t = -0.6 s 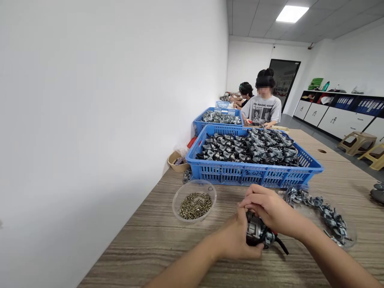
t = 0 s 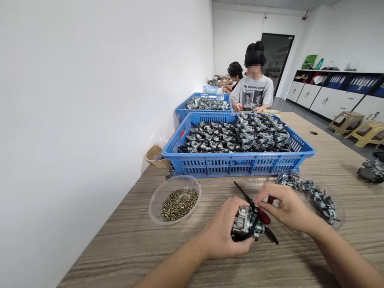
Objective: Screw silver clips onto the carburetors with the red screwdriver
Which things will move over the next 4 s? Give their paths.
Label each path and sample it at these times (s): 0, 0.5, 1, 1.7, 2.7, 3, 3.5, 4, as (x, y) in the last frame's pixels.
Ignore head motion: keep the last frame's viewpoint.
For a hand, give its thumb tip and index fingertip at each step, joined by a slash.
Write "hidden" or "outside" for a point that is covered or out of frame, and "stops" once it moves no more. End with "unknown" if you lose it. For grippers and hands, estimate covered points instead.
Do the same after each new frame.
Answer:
right hand: (258, 202)/(257, 206) (255, 205)/(257, 209) (253, 203)/(254, 208) (298, 191)/(283, 180) (293, 181)/(292, 177) (289, 180)/(291, 179) (298, 183)/(298, 180) (290, 182)/(292, 182)

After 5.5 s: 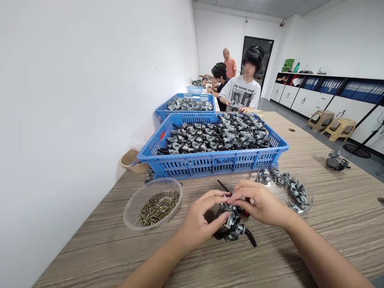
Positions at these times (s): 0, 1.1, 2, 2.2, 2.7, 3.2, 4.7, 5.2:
right hand: (233, 201)/(228, 205) (234, 202)/(235, 187) (236, 203)/(243, 200) (235, 205)/(241, 203) (236, 200)/(247, 196) (234, 199)/(250, 193) (235, 200)/(229, 197) (232, 202)/(228, 200)

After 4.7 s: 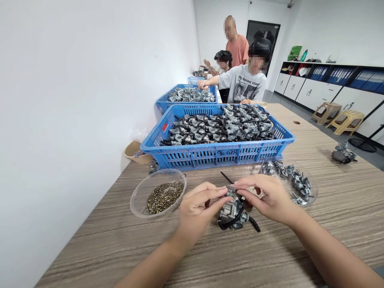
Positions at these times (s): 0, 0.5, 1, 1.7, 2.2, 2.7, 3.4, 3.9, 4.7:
carburetor with black hose: (232, 212) (232, 212) (232, 212) (232, 212) (232, 212) (234, 214) (229, 217) stops
silver clip: (231, 190) (230, 190) (231, 189) (234, 192) (233, 195) (235, 197) (231, 198) (230, 198) (225, 202)
left hand: (231, 197)/(231, 191) (231, 196)/(230, 190) (232, 192)/(231, 188) (232, 196)/(233, 193) (234, 202)/(231, 193) (233, 203)/(236, 195) (231, 203)/(232, 200) (226, 201)/(231, 199) (224, 207)/(229, 195)
right hand: (240, 191)/(234, 188) (237, 193)/(233, 190) (235, 192)/(237, 194) (236, 195)/(240, 196) (236, 194)/(239, 197) (237, 194)/(236, 194) (233, 198)/(234, 198) (232, 199)/(234, 199) (229, 203)/(233, 205)

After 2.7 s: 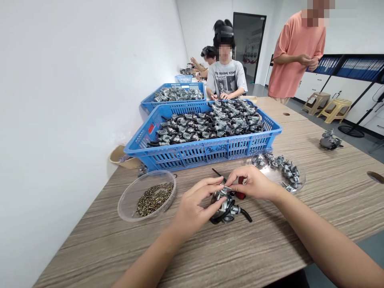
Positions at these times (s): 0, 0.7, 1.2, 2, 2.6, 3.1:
carburetor with black hose: (224, 207) (219, 211) stops
silver clip: (224, 191) (221, 193) (220, 192) (215, 197) stops
left hand: (223, 197)/(225, 188) (221, 197)/(222, 194) (216, 196)/(220, 193) (215, 202)/(220, 189) (217, 199)/(221, 199) (216, 199)/(220, 198)
right hand: (227, 188)/(226, 188) (222, 192)/(225, 192) (222, 193)/(225, 193) (219, 198)/(223, 199) (219, 198)/(222, 198) (279, 182)/(277, 179)

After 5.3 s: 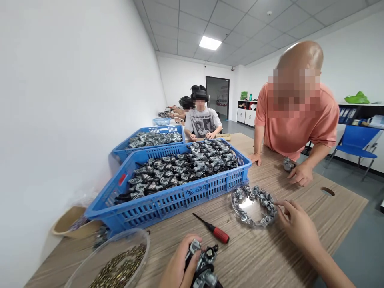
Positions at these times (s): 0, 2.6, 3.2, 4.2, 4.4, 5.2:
red-handled screwdriver: (214, 230) (214, 230) (214, 230) (205, 236) (212, 226) (216, 196)
right hand: (276, 205)/(273, 203) (245, 206)/(247, 204) (250, 207)/(248, 202) (219, 248)/(203, 237) (217, 234)/(207, 230) (205, 182)/(214, 186)

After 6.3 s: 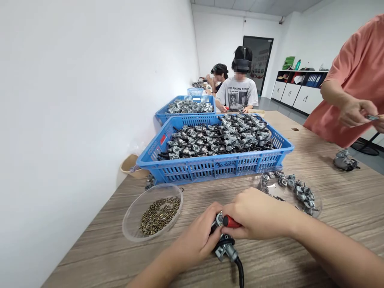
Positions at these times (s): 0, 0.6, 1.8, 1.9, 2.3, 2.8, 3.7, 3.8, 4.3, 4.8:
red-handled screwdriver: (227, 222) (225, 218) (242, 184) (240, 185) (240, 185) (240, 185) (239, 187) (240, 188) (238, 191) (240, 196)
left hand: (223, 226)/(226, 220) (219, 226)/(224, 211) (222, 225)/(226, 222) (222, 225)/(225, 223) (222, 225)/(225, 222) (222, 226)/(225, 223) (222, 225)/(226, 222) (222, 226)/(226, 222) (222, 226)/(226, 222) (220, 227)/(225, 215)
right hand: (223, 233)/(234, 225) (222, 229)/(227, 208) (243, 185)/(235, 170) (240, 186)/(233, 172) (239, 186)/(232, 170) (239, 187)/(234, 172) (236, 191)/(231, 174) (234, 193)/(228, 174) (239, 192)/(222, 178) (229, 206)/(228, 188)

